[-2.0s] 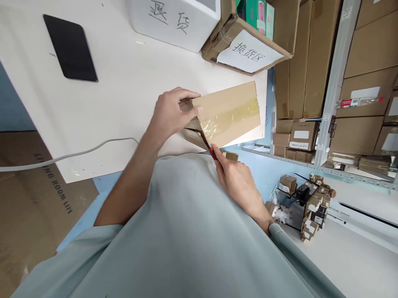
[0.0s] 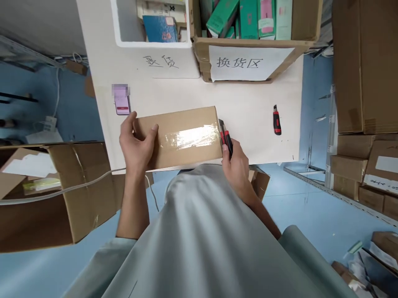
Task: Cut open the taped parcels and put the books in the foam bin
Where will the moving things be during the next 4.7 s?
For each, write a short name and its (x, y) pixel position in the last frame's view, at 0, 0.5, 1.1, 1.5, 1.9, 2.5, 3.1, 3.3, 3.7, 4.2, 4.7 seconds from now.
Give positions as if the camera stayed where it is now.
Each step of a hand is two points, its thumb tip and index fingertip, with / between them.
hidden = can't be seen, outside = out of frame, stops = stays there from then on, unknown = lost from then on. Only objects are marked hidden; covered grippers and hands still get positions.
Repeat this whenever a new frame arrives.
taped brown cardboard parcel: (179, 138) (177, 138) (171, 141) (173, 139) (174, 139) (174, 139) (173, 139) (174, 138) (177, 139) (178, 142) (165, 143)
red and black utility knife: (226, 140) (235, 146) (224, 141) (224, 146) (225, 146) (226, 146) (223, 138) (225, 138) (229, 148) (229, 161) (233, 138)
left hand: (158, 127)/(138, 111) (216, 132)/(219, 127) (214, 135)/(220, 126) (216, 136)/(223, 126) (216, 136)/(223, 128) (217, 137)/(223, 129) (216, 137)/(222, 129) (214, 136)/(221, 131) (216, 137)/(221, 131) (207, 138)/(209, 126) (142, 139)/(127, 118)
right hand: (226, 145)/(224, 140) (233, 153)/(236, 135) (225, 158)/(226, 135) (224, 168)/(225, 139) (224, 167)/(229, 139) (227, 169)/(228, 140) (225, 160)/(226, 134) (226, 161)/(227, 136) (229, 168)/(229, 143) (235, 177)/(233, 155) (231, 133)/(230, 138)

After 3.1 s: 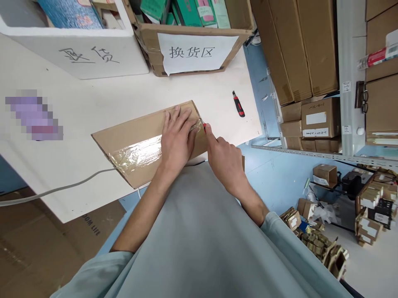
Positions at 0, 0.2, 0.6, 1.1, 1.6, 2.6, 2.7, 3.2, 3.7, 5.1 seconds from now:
taped brown cardboard parcel: (151, 143) (152, 143) (157, 142) (162, 144) (143, 151) (163, 138) (158, 139) (147, 142) (147, 145) (159, 140)
red and black utility knife: (205, 127) (206, 127) (213, 136) (216, 147) (208, 129) (214, 118) (209, 116) (135, 153) (125, 154) (199, 128)
left hand: (199, 128)/(201, 120) (197, 127)/(201, 122) (199, 128)/(200, 122) (191, 131)/(188, 120) (112, 154)/(75, 135) (105, 153)/(109, 135) (111, 157)/(100, 137) (120, 167)/(107, 137) (119, 169)/(109, 137) (154, 145)/(139, 123)
right hand: (214, 147)/(206, 123) (215, 148)/(207, 125) (220, 152)/(211, 131) (227, 159)/(219, 141) (205, 124)/(205, 130) (211, 125)/(217, 125) (204, 126)/(211, 122) (136, 160)/(136, 146) (124, 160)/(130, 147) (213, 126)/(202, 125)

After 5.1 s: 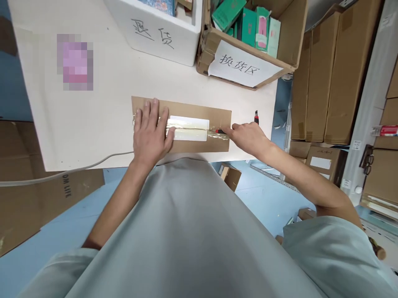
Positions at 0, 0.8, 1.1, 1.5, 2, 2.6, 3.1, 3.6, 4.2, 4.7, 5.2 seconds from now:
taped brown cardboard parcel: (183, 127) (187, 127) (181, 127) (165, 125) (187, 119) (170, 130) (164, 129) (163, 130) (165, 130) (172, 129) (175, 133)
red and black utility knife: (221, 131) (233, 135) (230, 137) (220, 136) (246, 126) (219, 134) (150, 159) (150, 161) (151, 164) (151, 162) (156, 164)
left hand: (179, 130)/(173, 106) (184, 128)/(171, 109) (170, 130)/(162, 105) (135, 127)/(126, 99) (143, 129)/(141, 106) (125, 114)/(139, 107) (135, 124)/(137, 111) (137, 123)/(138, 111) (134, 120)/(139, 109) (135, 124)/(139, 111) (137, 126)/(138, 112)
right hand: (235, 134)/(224, 130) (234, 137)/(227, 134) (229, 136)/(224, 134) (219, 135)/(216, 135) (240, 129)/(241, 123) (212, 139)/(216, 131) (145, 166)/(151, 144) unknown

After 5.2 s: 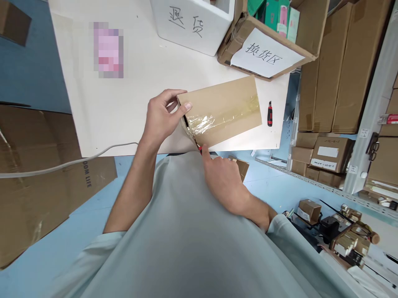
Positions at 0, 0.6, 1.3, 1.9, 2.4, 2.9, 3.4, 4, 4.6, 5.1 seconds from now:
taped brown cardboard parcel: (220, 113) (226, 107) (225, 103) (232, 98) (228, 100) (223, 100) (225, 100) (228, 104) stops
red and black utility knife: (203, 141) (208, 145) (276, 105) (270, 117) (271, 114) (272, 110) (273, 105) (269, 122) (271, 121) (277, 122)
left hand: (193, 104)/(188, 93) (197, 97)/(189, 88) (205, 95)/(186, 75) (260, 106)/(253, 101) (257, 109)/(254, 106) (258, 110)/(254, 108) (260, 109)/(252, 109) (255, 111)/(251, 110) stops

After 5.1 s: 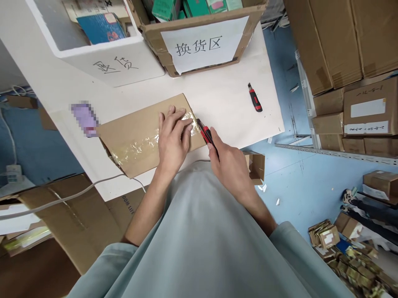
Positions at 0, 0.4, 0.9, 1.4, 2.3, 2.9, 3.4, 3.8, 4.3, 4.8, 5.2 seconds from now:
taped brown cardboard parcel: (149, 136) (147, 136) (146, 134) (150, 135) (153, 140) (124, 150) (155, 134) (159, 135) (153, 147) (161, 152) (161, 139)
red and black utility knife: (206, 136) (200, 127) (197, 122) (205, 138) (223, 121) (222, 134) stops
left hand: (192, 126)/(193, 123) (193, 126)/(194, 122) (191, 125)/(194, 122) (190, 124)/(193, 120) (120, 143)/(97, 138) (60, 168)/(58, 160) (107, 145)/(116, 139) (119, 142)/(126, 137) (117, 168)/(117, 160) (129, 185)/(124, 167) (142, 172)/(138, 164)
right hand: (212, 148)/(210, 127) (205, 143)/(206, 122) (197, 141)/(200, 117) (207, 157)/(208, 135) (224, 126)/(228, 116) unknown

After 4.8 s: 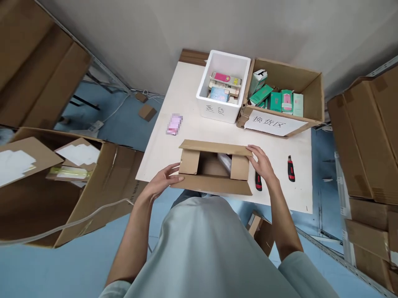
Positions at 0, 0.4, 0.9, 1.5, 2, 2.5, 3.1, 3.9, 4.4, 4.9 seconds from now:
taped brown cardboard parcel: (215, 167) (215, 159) (217, 157) (215, 154) (216, 155) (216, 156) (217, 151) (216, 137) (220, 127) (220, 127)
dark book in air-cushion wrap: (225, 162) (225, 162) (225, 162) (235, 161) (239, 162) (244, 163) (236, 158) (217, 109) (226, 165) (214, 181)
left hand: (185, 176)/(183, 163) (192, 174)/(188, 166) (192, 175)/(190, 152) (222, 158)/(226, 158) (231, 157)/(230, 159) (247, 168)/(242, 156) (233, 162)/(232, 159) (194, 109)/(195, 101) (198, 164)/(198, 158) (196, 182)/(193, 181)
right hand: (246, 155)/(244, 149) (243, 138)/(246, 146) (241, 142)/(240, 138) (256, 167)/(251, 162) (255, 173)/(253, 164) (252, 174)/(252, 165) (252, 170)/(255, 158) (253, 140)/(258, 131) (261, 172)/(251, 158) (237, 179)/(230, 178)

